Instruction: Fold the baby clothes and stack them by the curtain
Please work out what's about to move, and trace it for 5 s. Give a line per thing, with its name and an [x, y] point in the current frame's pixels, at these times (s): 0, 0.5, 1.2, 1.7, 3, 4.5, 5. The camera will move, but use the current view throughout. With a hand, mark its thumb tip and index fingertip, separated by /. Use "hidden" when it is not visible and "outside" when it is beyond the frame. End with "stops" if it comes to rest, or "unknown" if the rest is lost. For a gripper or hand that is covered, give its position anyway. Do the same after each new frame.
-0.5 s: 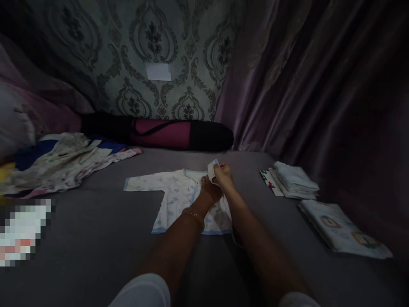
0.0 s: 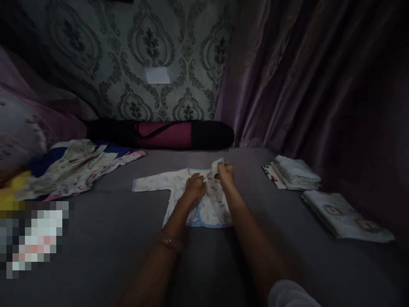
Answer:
left hand: [204, 184]/[204, 179] [199, 190]/[200, 182] [203, 190]/[202, 181] [203, 191]/[201, 181] [139, 182]/[137, 185] [184, 163]/[191, 164] [182, 177]/[184, 170]
right hand: [218, 163]/[217, 162] [224, 166]/[220, 162] [205, 181]/[208, 173] [205, 181]/[212, 171] [174, 183]/[178, 173] [208, 165]/[201, 169] [207, 174]/[205, 173]

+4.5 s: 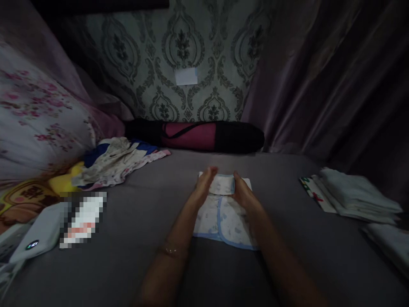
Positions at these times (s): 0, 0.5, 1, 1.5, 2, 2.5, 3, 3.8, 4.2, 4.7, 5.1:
left hand: [206, 168]/[213, 169] [203, 182]/[205, 175] [207, 187]/[207, 179] [209, 185]/[210, 177] [212, 190]/[213, 182] [211, 192]/[211, 185] [200, 194]/[194, 197] [201, 218]/[191, 211] [201, 217]/[192, 209] unknown
right hand: [232, 173]/[224, 176] [231, 182]/[228, 180] [236, 182]/[235, 177] [236, 182]/[232, 175] [216, 190]/[214, 180] unknown

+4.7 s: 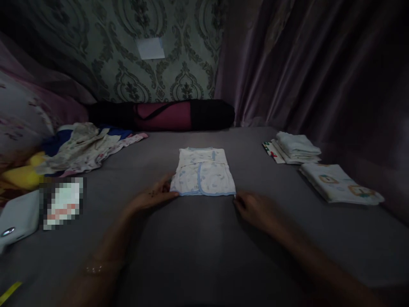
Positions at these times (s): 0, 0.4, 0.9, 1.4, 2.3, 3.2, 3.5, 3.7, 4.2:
white baby shirt with blue trim: [203, 172] [202, 172] [202, 172] [201, 172] [206, 184] [205, 170] stops
right hand: [236, 201]/[238, 204] [235, 194]/[227, 192] [237, 191]/[226, 187] [233, 190]/[222, 185] [243, 203]/[234, 200] [228, 159]/[227, 159] [228, 157]/[228, 157] [229, 159]/[229, 161] [219, 163]/[215, 161]

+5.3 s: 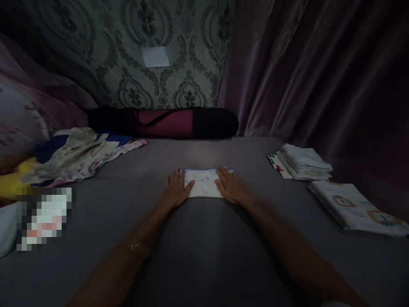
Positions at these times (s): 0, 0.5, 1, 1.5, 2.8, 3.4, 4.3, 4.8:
left hand: [192, 182]/[185, 173] [182, 181]/[177, 172] [179, 187]/[178, 179] [177, 189]/[177, 180] [173, 187]/[177, 179] [161, 186]/[165, 177] [181, 195]/[186, 186] [182, 193]/[184, 186]
right hand: [217, 181]/[217, 172] [219, 174]/[218, 164] [216, 182]/[216, 172] [200, 184]/[200, 174] [180, 184]/[182, 173] [169, 187]/[172, 175] [200, 182]/[201, 172] [216, 181]/[220, 171]

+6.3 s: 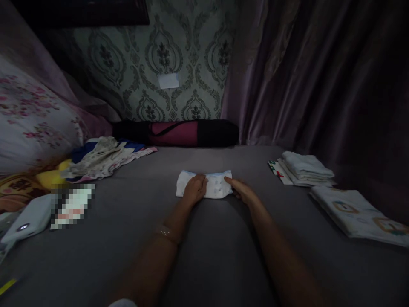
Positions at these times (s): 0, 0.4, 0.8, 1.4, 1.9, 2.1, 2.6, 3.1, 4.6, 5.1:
white baby shirt with blue trim: [206, 184] [209, 185] [213, 188] [200, 187] [199, 187] [199, 187] [197, 188] [198, 188] stops
left hand: [207, 180]/[208, 178] [208, 184]/[209, 179] [217, 188]/[216, 180] [217, 191]/[220, 188] [186, 182]/[190, 183] [185, 179]/[188, 186] [189, 180]/[187, 188] [190, 184]/[188, 181] [181, 181]/[182, 188] [193, 185]/[185, 191]

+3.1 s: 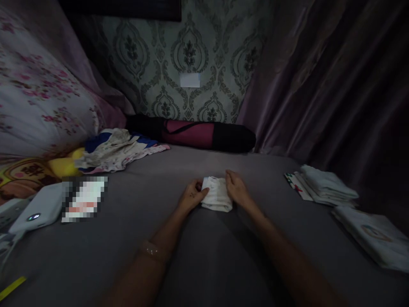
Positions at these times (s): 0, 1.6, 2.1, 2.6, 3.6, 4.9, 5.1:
white baby shirt with blue trim: [216, 194] [217, 194] [218, 194] [218, 194] [222, 176] [224, 192] [223, 191]
left hand: [207, 189]/[204, 185] [198, 184]/[197, 191] [211, 190]/[201, 195] [214, 193]/[209, 193] [224, 178]/[217, 176] [233, 178]/[229, 172] [221, 174]/[217, 168]
right hand: [228, 175]/[225, 170] [205, 187]/[204, 180] [249, 188]/[239, 186] [250, 189]/[239, 186] stops

